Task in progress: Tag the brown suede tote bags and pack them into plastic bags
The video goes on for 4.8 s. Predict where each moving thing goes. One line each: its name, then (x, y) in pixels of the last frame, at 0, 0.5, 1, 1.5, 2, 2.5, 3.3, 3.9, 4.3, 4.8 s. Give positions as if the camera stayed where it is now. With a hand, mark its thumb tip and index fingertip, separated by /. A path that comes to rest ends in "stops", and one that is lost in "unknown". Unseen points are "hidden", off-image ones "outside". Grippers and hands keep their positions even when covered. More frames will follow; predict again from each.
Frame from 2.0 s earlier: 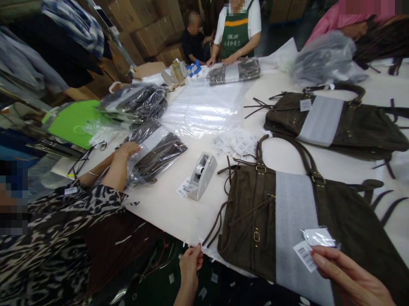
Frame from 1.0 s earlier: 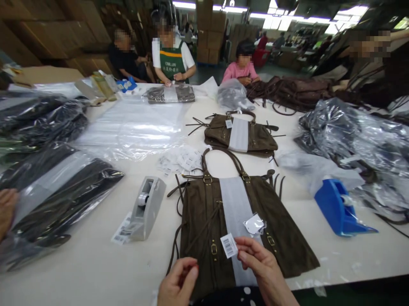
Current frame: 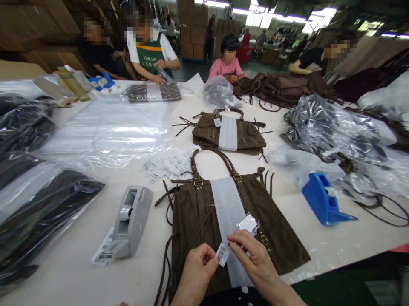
white barcode sticker: (222, 253) (221, 239) (256, 213) (229, 196) (252, 212) (256, 215) (266, 231) (261, 232) (250, 225) (240, 223)
white hang tag in clear sleeve with string: (248, 224) (248, 224) (248, 224) (248, 224) (248, 224) (250, 225) (249, 216) (245, 218) (257, 231) (250, 234)
left hand: (217, 259)/(215, 265) (214, 239)/(214, 242) (219, 227)/(220, 227) (204, 200)/(205, 199) (234, 223)/(237, 225) (243, 226)/(242, 230) (250, 221)/(244, 225) (246, 226)/(240, 230) (254, 239)/(247, 242) (250, 242)/(242, 246)
right hand: (233, 248)/(227, 244) (224, 231)/(226, 238) (262, 209)/(262, 213) (234, 191)/(234, 195) (257, 207)/(257, 211) (263, 211)/(262, 216) (278, 230)/(275, 229) (286, 251)/(271, 234) (281, 263)/(260, 229) (263, 273)/(246, 229)

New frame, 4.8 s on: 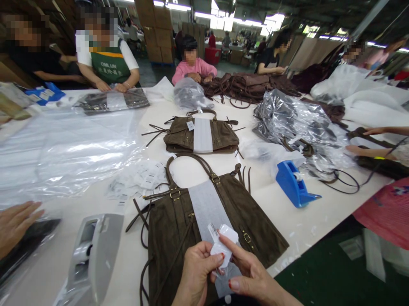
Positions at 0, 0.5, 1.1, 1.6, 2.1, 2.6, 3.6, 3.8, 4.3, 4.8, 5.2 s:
white barcode sticker: (213, 233) (211, 235) (213, 237) (215, 239) (208, 234) (216, 240) (222, 223) (223, 223) (225, 223) (231, 225) (230, 243)
white hang tag in clear sleeve with string: (224, 243) (223, 239) (227, 243) (220, 253) (216, 245) (214, 255) (211, 256) (212, 255) (212, 257) (219, 253) (220, 254)
left hand: (224, 253)/(218, 259) (222, 245)/(218, 239) (226, 249)/(222, 245) (222, 248)/(222, 250) (217, 248)/(216, 247) (220, 252)/(221, 253) (213, 256)/(211, 258) (210, 261)/(206, 264) (204, 271)/(204, 270) (215, 257)/(211, 262) (212, 257)/(211, 259)
right hand: (236, 287)/(221, 238) (230, 283)/(219, 240) (236, 276)/(223, 242) (239, 264)/(223, 245) (242, 253)/(234, 241) (224, 247)/(223, 250) (222, 240)/(226, 232) (222, 239)/(227, 232) (223, 240)/(228, 233) (229, 239)/(233, 233) (232, 245)/(238, 248)

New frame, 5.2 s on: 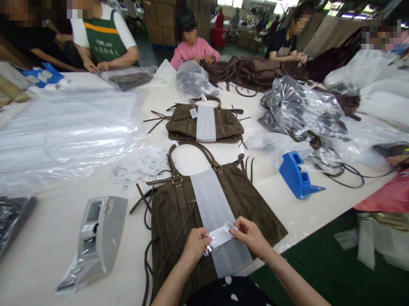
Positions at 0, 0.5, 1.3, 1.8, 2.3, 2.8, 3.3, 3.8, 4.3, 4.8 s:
white barcode sticker: (230, 228) (218, 234) (223, 232) (223, 238) (221, 246) (224, 245) (225, 248) (222, 247) (217, 239) (217, 238)
right hand: (232, 230)/(238, 233) (224, 236)/(225, 236) (227, 234)/(227, 234) (225, 240)/(225, 231) (223, 237)/(221, 237) (224, 240)/(225, 240) (223, 247)/(226, 239) (226, 244)/(230, 247) (223, 234)/(228, 238) (221, 235)/(226, 238)

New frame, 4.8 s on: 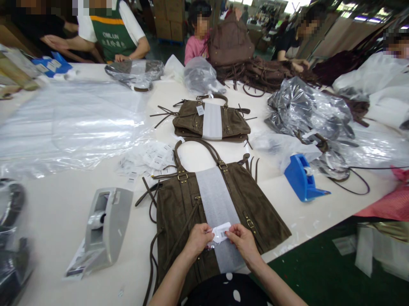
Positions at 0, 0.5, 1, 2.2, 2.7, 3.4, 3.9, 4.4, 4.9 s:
right hand: (226, 232)/(230, 235) (226, 232)/(230, 235) (227, 230)/(228, 233) (225, 231)/(227, 237) (225, 231)/(224, 233) (227, 236)/(224, 240) (227, 239)/(225, 243) (230, 242)/(227, 246) (229, 236)/(228, 237)

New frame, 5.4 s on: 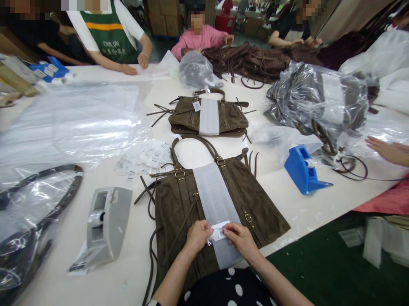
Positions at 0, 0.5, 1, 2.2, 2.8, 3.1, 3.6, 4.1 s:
right hand: (224, 231)/(223, 232) (224, 231)/(223, 233) (224, 230)/(222, 231) (225, 229)/(223, 230) (226, 228)/(231, 226) (229, 240)/(219, 231) (231, 245)/(218, 232) (236, 245)/(223, 230)

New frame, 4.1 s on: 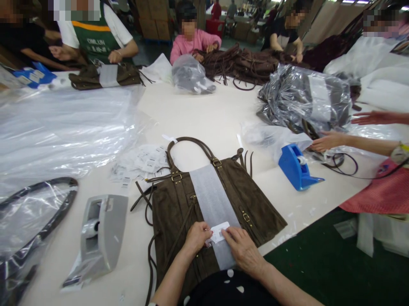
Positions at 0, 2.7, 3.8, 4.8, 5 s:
white barcode sticker: (219, 232) (211, 250) (213, 237) (209, 252) (211, 250)
white hang tag in clear sleeve with string: (219, 232) (209, 251) (211, 237) (207, 252) (209, 251)
left hand: (211, 233)/(211, 235) (197, 261)/(197, 257) (182, 247)/(185, 249) (163, 245)/(166, 250) (169, 258)/(171, 260)
right hand: (236, 245)/(222, 231) (214, 247)/(213, 240) (216, 235)/(216, 228) (215, 245)/(215, 241) (219, 241)/(220, 236)

